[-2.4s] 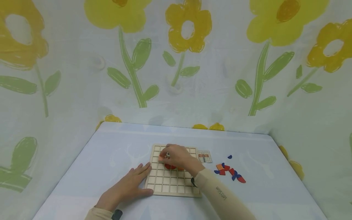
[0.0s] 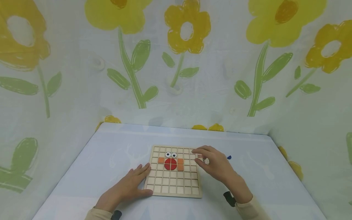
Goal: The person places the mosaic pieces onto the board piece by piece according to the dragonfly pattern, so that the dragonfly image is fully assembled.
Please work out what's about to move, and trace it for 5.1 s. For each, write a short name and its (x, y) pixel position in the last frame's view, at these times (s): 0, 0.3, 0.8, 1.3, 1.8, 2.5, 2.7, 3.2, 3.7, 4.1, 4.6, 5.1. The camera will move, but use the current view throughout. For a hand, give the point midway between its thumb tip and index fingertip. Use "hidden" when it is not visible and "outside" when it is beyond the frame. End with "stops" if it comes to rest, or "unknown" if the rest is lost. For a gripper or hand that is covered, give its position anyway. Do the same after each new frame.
orange square tile: (219, 167) (219, 167) (219, 167) (219, 167) (219, 167) (218, 166) (218, 165) (212, 162) (202, 162) (194, 160) (183, 159) (167, 161)
right hand: (193, 158) (207, 159) (219, 166) (220, 169) (218, 170) (217, 169) (217, 168) (211, 165) (202, 164) (193, 163) (181, 163) (165, 162)

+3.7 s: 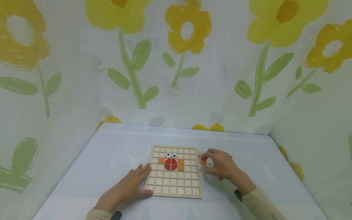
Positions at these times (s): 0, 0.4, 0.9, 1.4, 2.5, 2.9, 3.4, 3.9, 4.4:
orange square tile: (203, 162) (195, 160) (183, 160) (167, 161) (160, 167) stops
right hand: (202, 164) (193, 164) (181, 163) (166, 162) (159, 168) (158, 169) (158, 169) (158, 167) (175, 163)

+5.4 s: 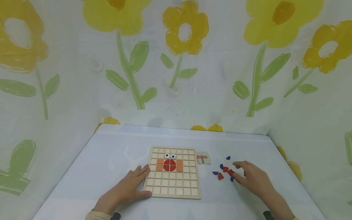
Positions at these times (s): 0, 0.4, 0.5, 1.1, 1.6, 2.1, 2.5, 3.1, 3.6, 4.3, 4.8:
red quarter-circle tile: (230, 172) (230, 172) (230, 172) (231, 170) (231, 170) (230, 170) (228, 168) (212, 159) (194, 155) (186, 160) (186, 161)
right hand: (232, 172) (232, 174) (231, 174) (230, 174) (229, 174) (229, 174) (227, 172) (210, 162) (192, 158) (182, 163) (182, 164)

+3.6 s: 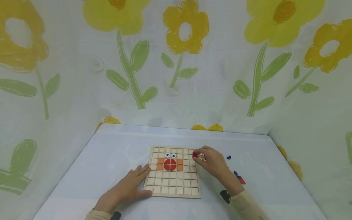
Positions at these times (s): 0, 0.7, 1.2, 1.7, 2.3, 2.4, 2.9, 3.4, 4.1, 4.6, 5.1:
red quarter-circle tile: (195, 155) (186, 160) stops
right hand: (193, 158) (182, 162) (183, 163) (182, 164) (184, 164) (185, 163) (201, 156) (217, 172) (222, 180) (221, 185) (220, 185)

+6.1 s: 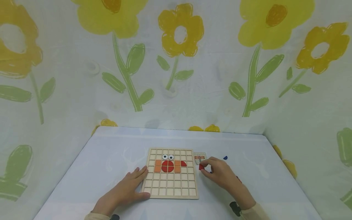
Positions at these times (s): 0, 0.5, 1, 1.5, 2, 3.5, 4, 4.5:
red quarter-circle tile: (201, 167) (190, 165) (184, 168) stops
right hand: (200, 170) (188, 168) (181, 170) (181, 170) (181, 172) (229, 175) (238, 181) (236, 184)

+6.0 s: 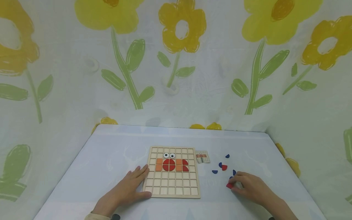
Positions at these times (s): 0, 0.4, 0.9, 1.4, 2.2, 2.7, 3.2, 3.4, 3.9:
red quarter-circle tile: (230, 185) (227, 183) (209, 170) (183, 157) (157, 157) (153, 160) stops
right hand: (230, 190) (226, 187) (209, 173) (183, 160) (156, 160) (152, 161) stops

